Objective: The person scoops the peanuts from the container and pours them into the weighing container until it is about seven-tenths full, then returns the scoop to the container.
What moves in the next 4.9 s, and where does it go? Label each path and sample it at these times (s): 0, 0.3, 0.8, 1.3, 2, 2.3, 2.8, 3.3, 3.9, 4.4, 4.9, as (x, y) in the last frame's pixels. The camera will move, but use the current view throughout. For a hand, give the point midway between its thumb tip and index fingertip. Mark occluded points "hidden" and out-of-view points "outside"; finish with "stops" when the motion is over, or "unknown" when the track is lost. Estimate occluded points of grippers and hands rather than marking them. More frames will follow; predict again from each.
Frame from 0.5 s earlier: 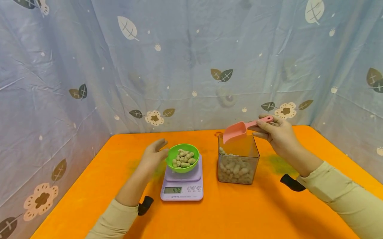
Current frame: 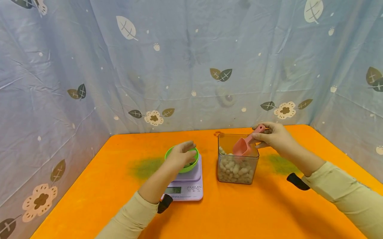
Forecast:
pink plastic scoop: (247, 142) (240, 147) (235, 146) (235, 141) (244, 137) (244, 135) (228, 131) (211, 137) (200, 141) (233, 127) (241, 146)
single peanut in shell: hidden hidden hidden (225, 148) (229, 143) (231, 139) (214, 138) (197, 144) hidden hidden hidden
left hand: (195, 147) (212, 148) (221, 148) (222, 148) (220, 148) (213, 147) (185, 144) (165, 150) (167, 159) (163, 155) (162, 154)
right hand: (254, 132) (243, 139) (240, 137) (248, 131) (263, 130) (264, 126) (247, 122) (226, 128) (214, 129) (251, 118) (256, 135)

